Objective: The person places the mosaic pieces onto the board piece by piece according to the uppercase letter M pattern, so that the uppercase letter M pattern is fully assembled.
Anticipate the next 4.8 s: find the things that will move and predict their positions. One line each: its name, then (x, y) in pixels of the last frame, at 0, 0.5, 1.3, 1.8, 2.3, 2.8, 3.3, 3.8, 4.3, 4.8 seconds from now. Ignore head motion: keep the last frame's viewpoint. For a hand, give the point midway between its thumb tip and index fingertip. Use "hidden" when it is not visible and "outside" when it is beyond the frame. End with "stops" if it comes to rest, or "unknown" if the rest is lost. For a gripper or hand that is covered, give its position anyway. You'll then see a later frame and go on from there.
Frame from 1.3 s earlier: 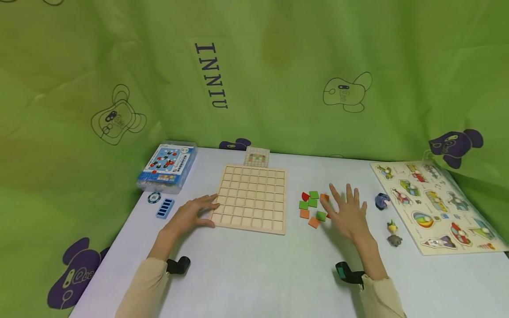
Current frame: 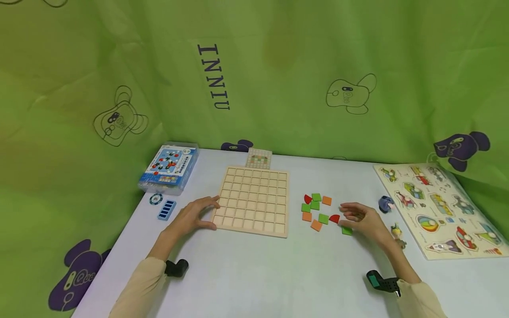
red quarter-circle tile: (334, 218) (334, 218) (336, 211) (337, 209) (331, 200) (306, 191) (263, 184) (238, 184) stops
right hand: (342, 216) (343, 216) (339, 210) (343, 209) (337, 199) (311, 191) (267, 183) (240, 183) (240, 183) (260, 182)

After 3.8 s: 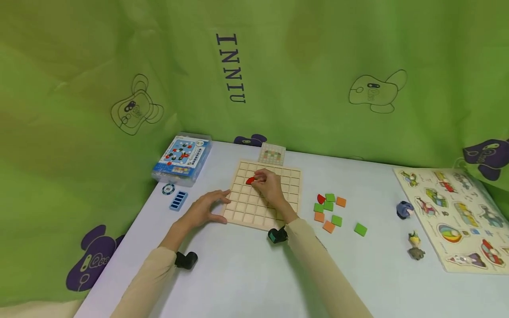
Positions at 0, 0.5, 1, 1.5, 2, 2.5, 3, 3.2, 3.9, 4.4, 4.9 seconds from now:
green square tile: (360, 230) (360, 230) (360, 230) (360, 230) (357, 223) (330, 202) (286, 188) (270, 186) (258, 182) stops
right hand: (252, 179) (252, 179) (273, 179) (357, 216) (364, 226) (336, 204) (290, 188) (274, 184) (262, 181) (300, 190) (349, 202)

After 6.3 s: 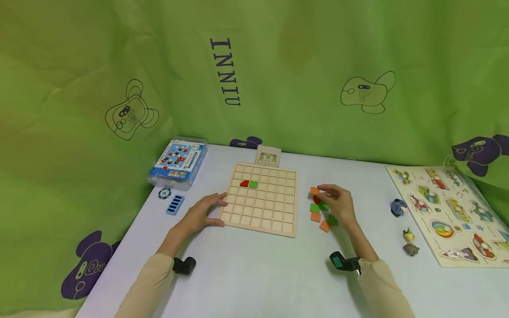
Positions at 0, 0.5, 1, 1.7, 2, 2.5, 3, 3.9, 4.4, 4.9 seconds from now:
orange square tile: (314, 191) (285, 187) (268, 187) (262, 186) stops
green square tile: (332, 220) (332, 220) (332, 220) (332, 220) (332, 220) (332, 220) (333, 215) (310, 198) (282, 189) (271, 187)
right hand: (318, 192) (287, 188) (269, 186) (281, 185) (321, 193) (337, 220) (339, 217) (315, 200) (287, 189) (274, 186)

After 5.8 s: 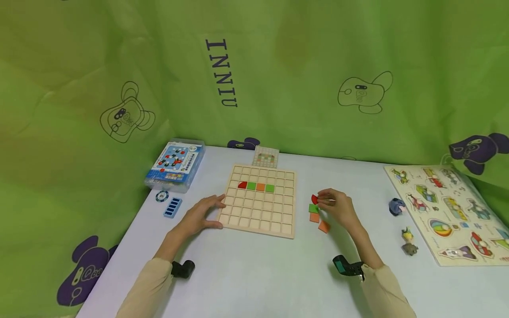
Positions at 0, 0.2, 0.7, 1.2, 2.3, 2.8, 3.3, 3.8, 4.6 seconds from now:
red quarter-circle tile: (315, 199) (308, 194) (302, 189) (304, 183) (293, 185) (278, 189) stops
right hand: (319, 200) (311, 197) (303, 186) (306, 187) (294, 187) (281, 191) (297, 191) (331, 197) (325, 191)

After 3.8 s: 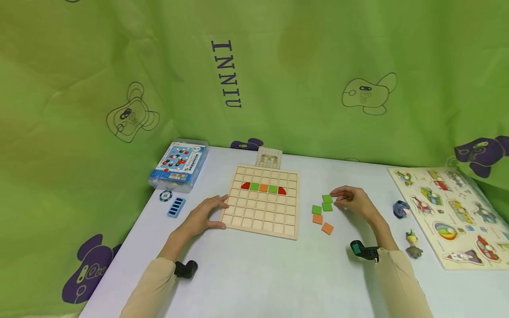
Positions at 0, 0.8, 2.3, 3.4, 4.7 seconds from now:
green square tile: (327, 199) (323, 192) (252, 195) (243, 194) (243, 194)
orange square tile: (327, 228) (327, 228) (327, 228) hidden (297, 212)
right hand: (334, 199) (329, 192) (254, 196) (294, 211) (301, 214)

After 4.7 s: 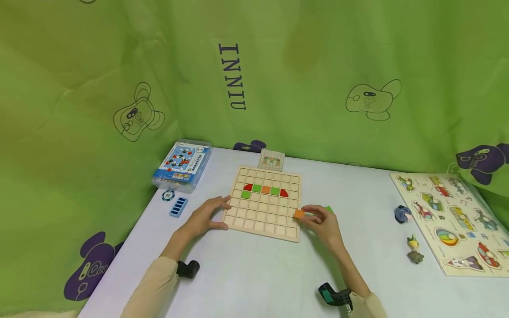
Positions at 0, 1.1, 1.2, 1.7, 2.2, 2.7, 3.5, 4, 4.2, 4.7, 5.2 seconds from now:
orange square tile: (299, 214) (252, 205) (249, 204) (243, 203) stops
green square tile: (328, 209) (328, 209) (328, 209) (328, 209) (328, 209) (328, 209) (332, 204) (317, 201) (307, 198) (276, 196) (268, 197)
right hand: (303, 216) (254, 205) (250, 204) (248, 204) (287, 205) (332, 210) (339, 205) (323, 202) (312, 200) (279, 198) (271, 199)

